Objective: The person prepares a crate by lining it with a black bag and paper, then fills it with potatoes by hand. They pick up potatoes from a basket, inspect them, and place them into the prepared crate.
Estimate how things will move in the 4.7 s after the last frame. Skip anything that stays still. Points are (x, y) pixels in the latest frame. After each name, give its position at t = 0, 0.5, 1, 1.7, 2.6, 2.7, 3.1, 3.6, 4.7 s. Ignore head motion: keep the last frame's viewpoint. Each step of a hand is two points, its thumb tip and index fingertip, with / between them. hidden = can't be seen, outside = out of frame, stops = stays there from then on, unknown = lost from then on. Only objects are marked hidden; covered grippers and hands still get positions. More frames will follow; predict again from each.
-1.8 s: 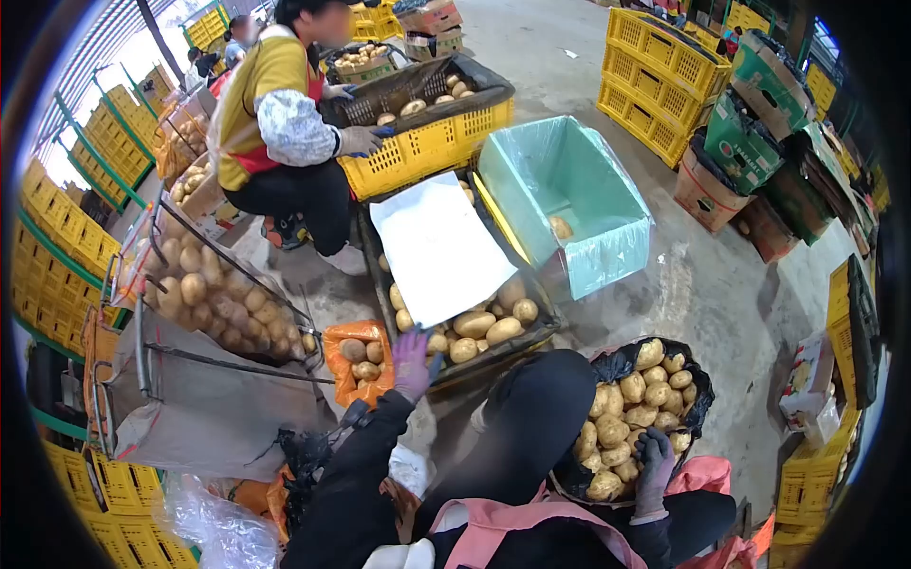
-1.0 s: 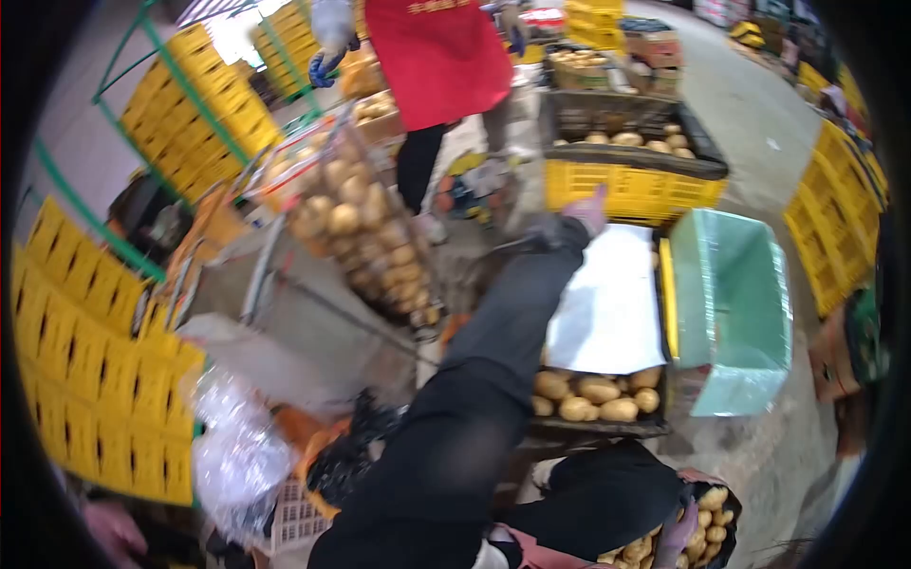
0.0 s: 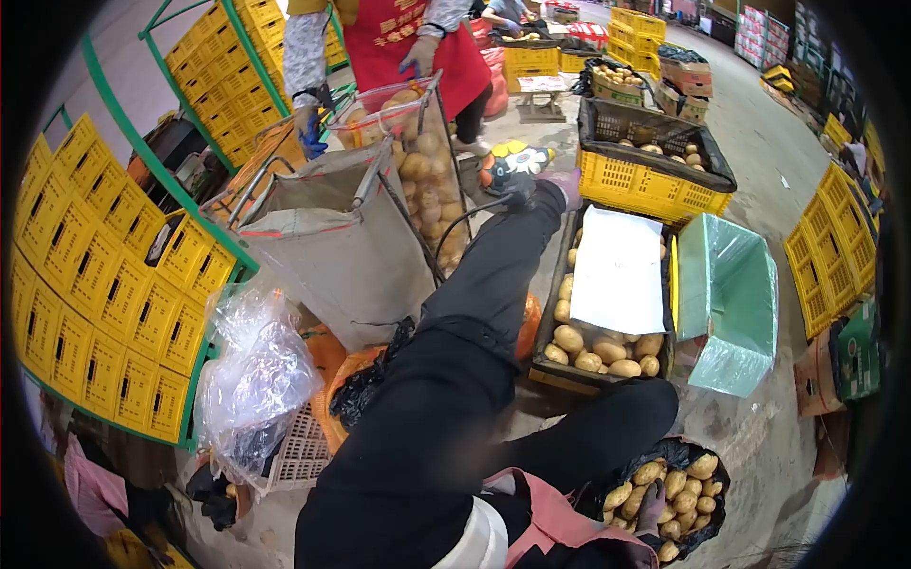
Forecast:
black mesh liner bag: (609, 306) (609, 306) (609, 306) (589, 337) (591, 336) stops
yellow lined crate partly filled with potatoes: (655, 164) (655, 168) (650, 172) hidden (642, 191) stops
left hand: (579, 196)/(574, 175) (597, 186)/(598, 165) (601, 155)/(598, 144) (521, 378)/(529, 352) (564, 209)/(570, 228) (566, 202)/(568, 213) (571, 197)/(571, 192) (567, 190)/(566, 183) (633, 251)/(630, 227)
right hand: (652, 483)/(657, 477) (651, 492)/(649, 490) (646, 497)/(644, 496) (662, 374)/(655, 383) (666, 249)/(676, 246) (665, 242)/(675, 240) (664, 231)/(671, 234) (669, 219)/(677, 217) (621, 198)/(629, 192)

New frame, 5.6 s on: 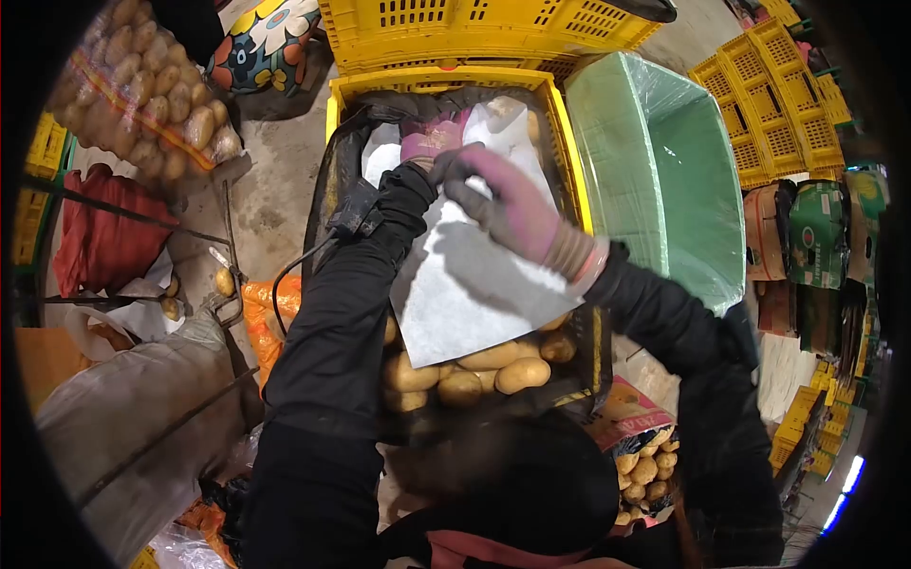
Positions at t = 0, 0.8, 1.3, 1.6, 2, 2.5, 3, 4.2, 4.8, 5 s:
black mesh liner bag: (463, 292) (468, 361) (478, 365) (491, 372) (479, 353) (480, 360) (481, 362) (476, 336) (488, 315) (506, 312)
red drawstring: hidden hidden hidden hidden hidden (549, 388) (586, 379) (550, 317) (627, 361) (636, 355)
left hand: (469, 144)/(466, 119) (363, 413)/(335, 383) (442, 424)/(459, 399) (492, 424)/(491, 374) (515, 395)/(517, 378) (509, 395)/(510, 383) (506, 394)/(506, 383) (588, 375)/(588, 356) (451, 126)/(472, 118) (505, 143)/(501, 133)
right hand: (455, 183)/(446, 168) (600, 382)/(624, 357) (548, 398)/(541, 367) (555, 393)/(552, 361) (556, 395)/(575, 347) (562, 393)/(557, 378) (590, 390)/(576, 362) (535, 407)/(536, 361) (621, 362)/(605, 405) (630, 364)/(600, 405)

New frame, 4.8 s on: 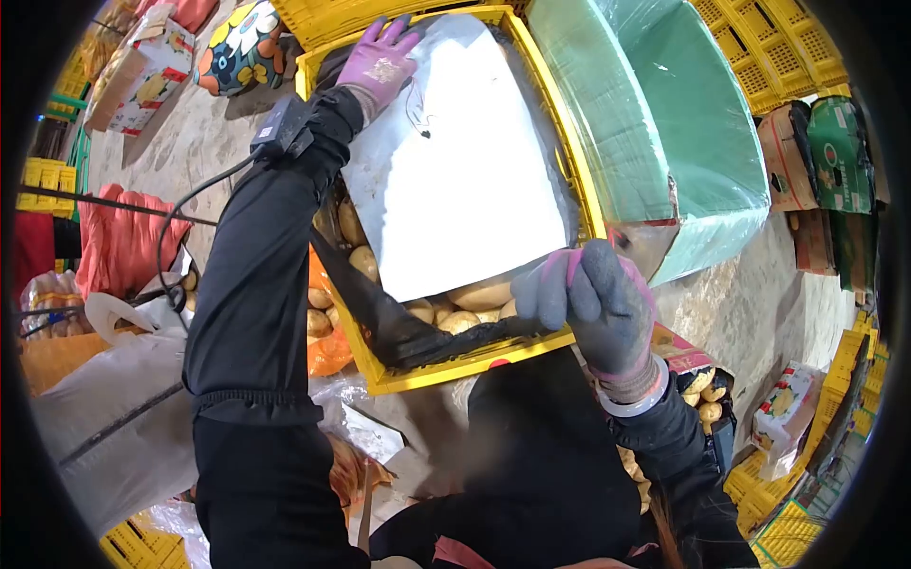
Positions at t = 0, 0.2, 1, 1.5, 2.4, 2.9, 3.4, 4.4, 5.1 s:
black mesh liner bag: (448, 228) (457, 215) (457, 213) (466, 218) (459, 222) (454, 225) (455, 225) (459, 248) (447, 234)
red drawstring: (605, 245) (617, 237) (495, 135) (470, 137) (470, 145) (465, 167) (467, 180) (407, 212) (435, 177)
left hand: (402, 65)/(423, 55) (447, 62)/(444, 55) (502, 86)/(524, 91) (457, 72)/(500, 94) (472, 108)/(490, 108) (436, 134)/(445, 118) (387, 169)/(389, 161) (414, 157)/(436, 148) (457, 174)/(459, 165)
right hand: (595, 246)/(588, 310) (609, 248)/(581, 311) (603, 18)/(593, 65) (414, 39)/(429, 54) (508, 135)/(490, 108) (508, 163)/(510, 173) (573, 92)/(572, 118) (383, 139)/(357, 129) (482, 205)/(479, 191)

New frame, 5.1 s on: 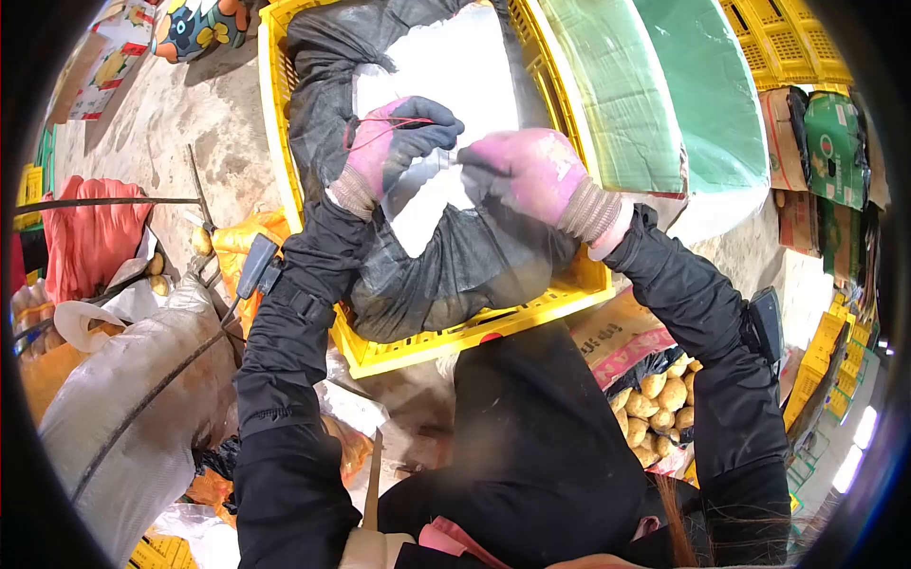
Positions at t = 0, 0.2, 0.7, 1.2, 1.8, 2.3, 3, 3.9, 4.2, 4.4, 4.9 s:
black mesh liner bag: (434, 199) (439, 198) (434, 203) (441, 146) (441, 146) (441, 146) (441, 146) hidden hidden hidden hidden
red drawstring: (420, 135) (436, 137) (425, 130) (442, 107) (442, 107) hidden hidden hidden hidden hidden hidden
yellow lined crate partly filled with potatoes: hidden hidden hidden outside outside outside (434, 181) (458, 183) (454, 206) stops
roundish potato: hidden hidden hidden hidden hidden hidden (647, 393) (647, 393) (647, 393) (647, 393) (725, 158)
left hand: (446, 132)/(448, 120) (437, 134)/(442, 118) (422, 108)/(424, 94) (371, 123)/(371, 96) unknown
right hand: (475, 168)/(471, 151) (462, 124)/(448, 92) (446, 111)/(430, 96) (514, 122)/(513, 92) (587, 234)/(582, 195) (589, 233)/(586, 196) (674, 345)/(675, 332) (671, 385)/(672, 373) (858, 324)/(875, 289) (728, 101)/(717, 53) (707, 47)/(665, 6)

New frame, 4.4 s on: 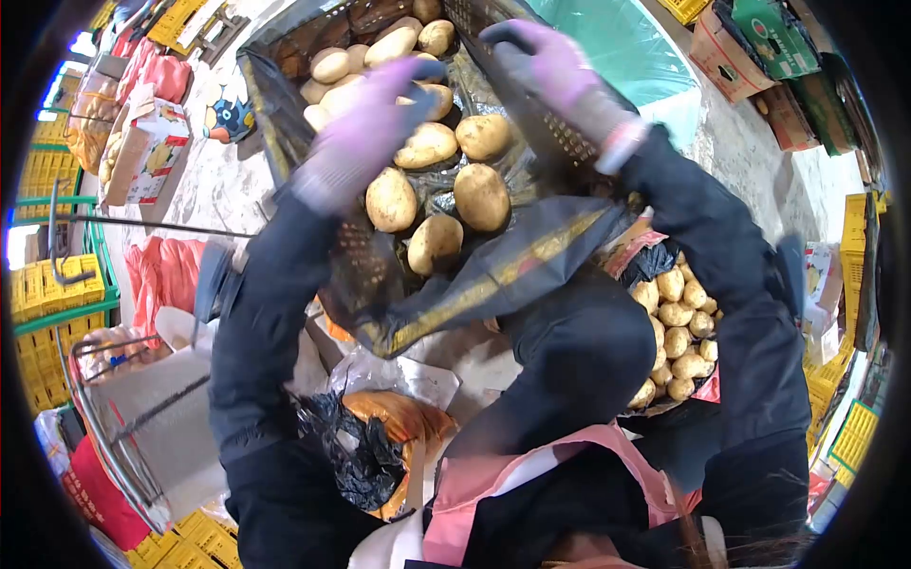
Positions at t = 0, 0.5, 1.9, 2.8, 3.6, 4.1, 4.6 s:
roundish potato: (484, 135) (493, 70) (542, 171) stops
large oval potato: (481, 196) (481, 196) (494, 95) (467, 69) (500, 196) stops
long potato: (426, 145) (426, 145) (426, 145) (426, 145) (454, 97) (447, 51) (461, 64)
left hand: (433, 108)/(424, 80) (470, 48)/(503, 73) (482, 63)/(504, 80) (436, 63)/(436, 46) (435, 71)/(435, 84) (394, 26)/(419, 52) (436, 68)/(443, 23)
right hand: (510, 44)/(502, 27) (497, 28)/(480, 21) (497, 48)/(491, 46) (477, 58)/(461, 50) (466, 92)/(457, 80) (490, 44)/(467, 51) (480, 69)/(451, 48)

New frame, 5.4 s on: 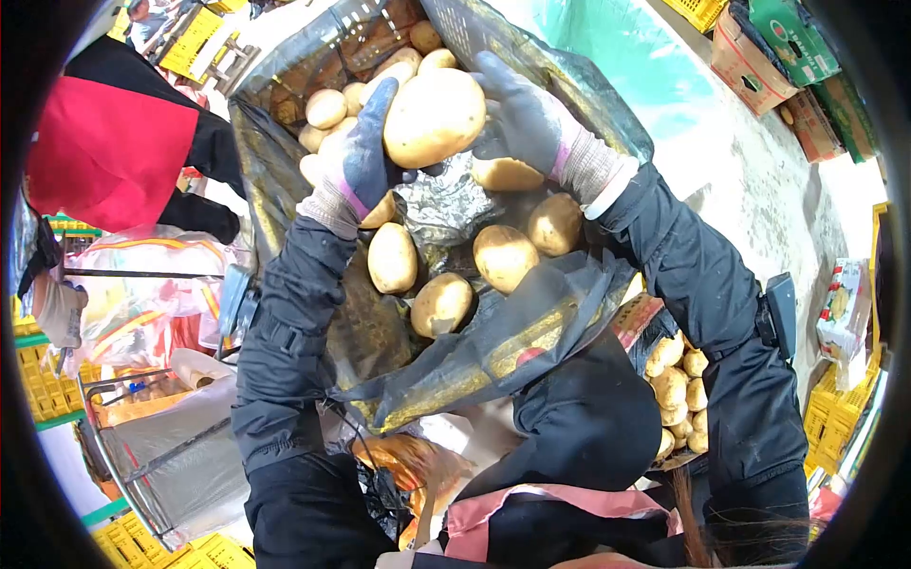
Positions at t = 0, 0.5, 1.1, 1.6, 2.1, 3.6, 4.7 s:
oval potato: (434, 117) (452, 178) (493, 204) stops
plump blemished potato: (377, 209) (377, 209) (396, 199) (415, 101) (415, 100) (425, 95) hidden
small potato: hidden hidden hidden (389, 211) (389, 211) (389, 211) (441, 133)
left hand: (406, 119)/(409, 77) (375, 166)/(360, 146) (412, 182)/(401, 151) (378, 73)/(404, 86) (428, 147)/(409, 67) (407, 104)/(400, 61) (424, 120)/(444, 94)
right hand: (476, 65)/(456, 86) (457, 183)/(451, 143) (449, 138)/(457, 131) (451, 119)/(446, 79) (481, 112)/(460, 50) (475, 64)/(455, 61) (455, 118)/(440, 131)

